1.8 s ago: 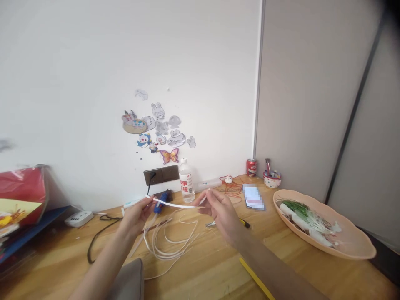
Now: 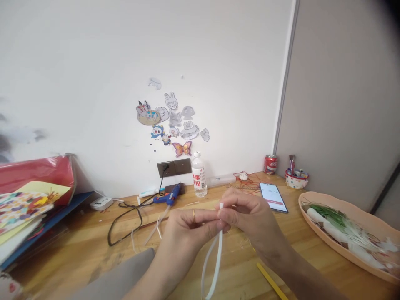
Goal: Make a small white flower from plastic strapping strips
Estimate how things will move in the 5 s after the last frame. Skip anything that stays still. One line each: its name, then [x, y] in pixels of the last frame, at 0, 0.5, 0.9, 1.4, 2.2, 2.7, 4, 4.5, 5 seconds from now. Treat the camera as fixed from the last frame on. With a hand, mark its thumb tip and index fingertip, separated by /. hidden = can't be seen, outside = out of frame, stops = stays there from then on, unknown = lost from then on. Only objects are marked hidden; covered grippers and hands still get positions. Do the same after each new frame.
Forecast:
white plastic strapping strip: [219, 250] [220, 245] [222, 246] [221, 248] [221, 252] [220, 227] [231, 203] [227, 197] [225, 195]
left hand: [228, 222]/[232, 213] [229, 227]/[232, 216] [230, 230]/[239, 223] [232, 231]/[240, 224] [229, 237]/[239, 242] [235, 235]/[234, 211] [219, 227]/[223, 224] [214, 215]/[215, 221] [209, 209]/[210, 230]
right hand: [216, 212]/[219, 214] [220, 215]/[219, 220] [223, 217]/[221, 222] [220, 222]/[220, 228] [227, 226]/[225, 236] [228, 199]/[233, 213] [248, 175]/[246, 184] [246, 173]/[245, 176] [244, 175]/[244, 174]

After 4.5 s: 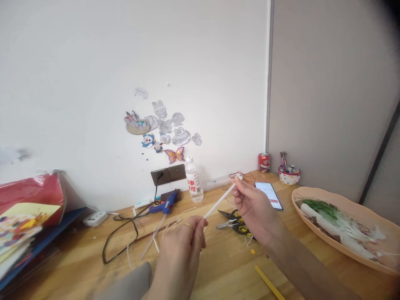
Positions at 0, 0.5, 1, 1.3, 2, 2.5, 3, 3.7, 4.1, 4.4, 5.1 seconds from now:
white plastic strapping strip: [217, 204] [215, 202] [181, 215] [191, 221] [188, 209] [193, 232] [206, 238] [211, 248] [203, 273] [200, 268] [197, 266]
left hand: [204, 223]/[207, 229] [199, 219]/[202, 240] [194, 212]/[197, 214] [167, 201]/[167, 197] [182, 207]/[186, 201] [197, 219]/[202, 238] [208, 244]/[212, 284] [215, 250]/[220, 258] [214, 250]/[216, 259] [206, 236]/[208, 248] [196, 226]/[200, 235]
right hand: [234, 178]/[234, 180] [233, 179]/[234, 178] [213, 196]/[215, 200] [211, 205]/[215, 208] [207, 208]/[209, 210] [209, 199]/[206, 192] [208, 228]/[204, 236] [210, 240]/[216, 245] [205, 240]/[207, 245] [203, 226]/[202, 224] [206, 251]/[193, 264]

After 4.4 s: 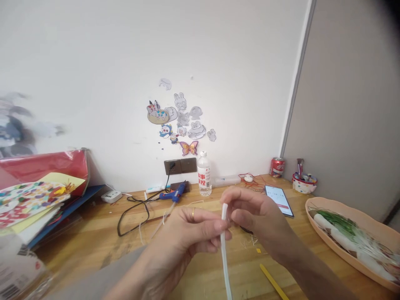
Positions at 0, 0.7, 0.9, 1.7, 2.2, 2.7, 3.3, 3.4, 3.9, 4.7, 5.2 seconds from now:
white plastic strapping strip: [224, 248] [221, 246] [227, 252] [226, 252] [228, 254] [229, 244] [226, 238] [226, 238] [225, 233] [233, 235] [233, 218]
left hand: [230, 222]/[232, 233] [219, 212]/[223, 220] [222, 220]/[225, 227] [225, 227]/[230, 229] [229, 231]/[231, 242] [227, 231]/[230, 235] [227, 231]/[229, 234] [228, 234]/[230, 240] [235, 241]/[238, 251] [249, 260]/[240, 251] [219, 223]/[223, 227]
right hand: [227, 213]/[225, 211] [228, 236]/[217, 244] [230, 245]/[224, 254] [233, 250]/[228, 265] [232, 257]/[224, 265] [233, 243]/[233, 245] [228, 229]/[232, 228] [228, 234]/[234, 233] [225, 234]/[228, 231] [228, 239]/[232, 241] [229, 218]/[232, 219]

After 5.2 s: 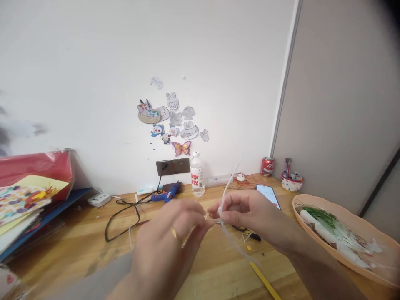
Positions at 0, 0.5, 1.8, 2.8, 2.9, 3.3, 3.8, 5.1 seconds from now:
white plastic strapping strip: [221, 217] [217, 223] [228, 237] [217, 229] [217, 229] [219, 231] [215, 228] [203, 223]
left hand: [207, 222]/[211, 225] [213, 226]/[217, 221] [231, 253]/[235, 257] [220, 235]/[224, 248] [221, 236]/[225, 250] [224, 241]/[226, 259] [222, 234]/[230, 244] [208, 212]/[211, 228]
right hand: [218, 217]/[221, 218] [218, 224]/[209, 216] [224, 241]/[227, 243] [232, 215]/[221, 219] [231, 214]/[222, 221] [239, 220]/[225, 223] [227, 224]/[222, 228] [211, 232]/[206, 231]

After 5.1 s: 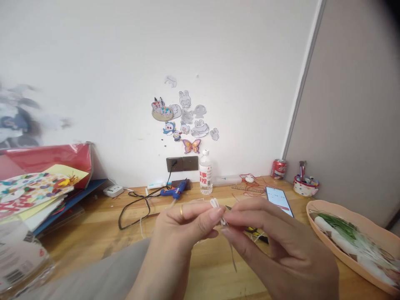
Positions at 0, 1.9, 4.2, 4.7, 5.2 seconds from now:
white plastic strapping strip: [220, 217] [209, 210] hidden hidden [204, 192]
red cola can: [279, 169] [279, 169] [117, 185] [103, 187] [115, 186]
left hand: [225, 207]/[228, 222] [207, 200]/[209, 198] unknown
right hand: [228, 226]/[225, 224] [263, 171]/[264, 169] [118, 177]/[124, 173] [98, 178]/[103, 174] [269, 181]/[253, 173]

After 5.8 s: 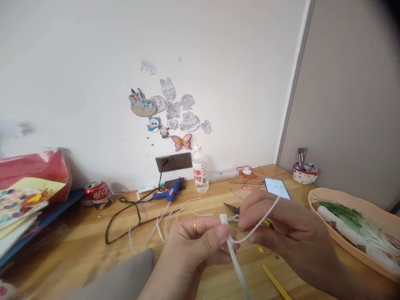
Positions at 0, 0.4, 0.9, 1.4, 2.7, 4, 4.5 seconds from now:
white plastic strapping strip: [229, 237] [228, 238] [237, 247] [234, 237] [236, 247] [231, 233] [236, 253]
left hand: [231, 225]/[236, 239] [230, 227]/[234, 231] [244, 247]/[250, 259] [241, 244]/[244, 246] [242, 240]/[240, 241] [225, 233]/[224, 237] [241, 261]/[234, 260]
right hand: [241, 230]/[240, 229] [237, 235]/[236, 230] [237, 259]/[245, 246] [233, 253]/[240, 234] [238, 255]/[235, 259] [242, 232]/[235, 233] [255, 248]/[246, 250]

